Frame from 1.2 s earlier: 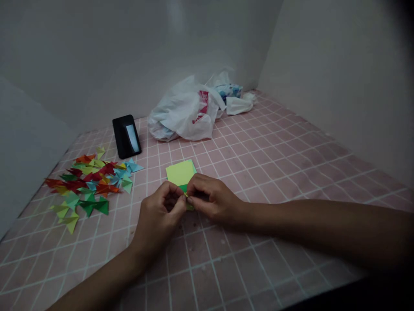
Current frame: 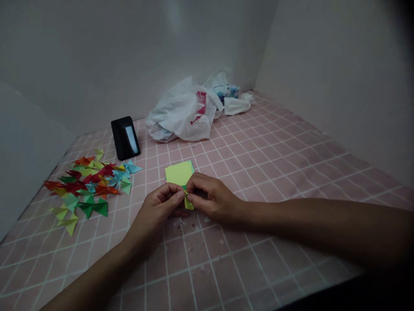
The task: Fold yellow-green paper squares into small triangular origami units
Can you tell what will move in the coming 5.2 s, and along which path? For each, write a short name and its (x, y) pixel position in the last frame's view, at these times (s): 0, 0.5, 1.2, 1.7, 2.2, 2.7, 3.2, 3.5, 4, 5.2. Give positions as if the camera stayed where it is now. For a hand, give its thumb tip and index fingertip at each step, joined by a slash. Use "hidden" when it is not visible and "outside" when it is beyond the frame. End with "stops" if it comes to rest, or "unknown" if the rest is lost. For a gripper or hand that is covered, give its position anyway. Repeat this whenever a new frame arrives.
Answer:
left hand: (189, 192)/(187, 197) (188, 194)/(185, 200) (187, 191)/(183, 195) (187, 193)/(184, 196) (187, 194)/(182, 196) (187, 195)/(183, 194) (188, 194)/(182, 193) (188, 194)/(181, 196) (191, 197)/(184, 199) (193, 201)/(186, 205)

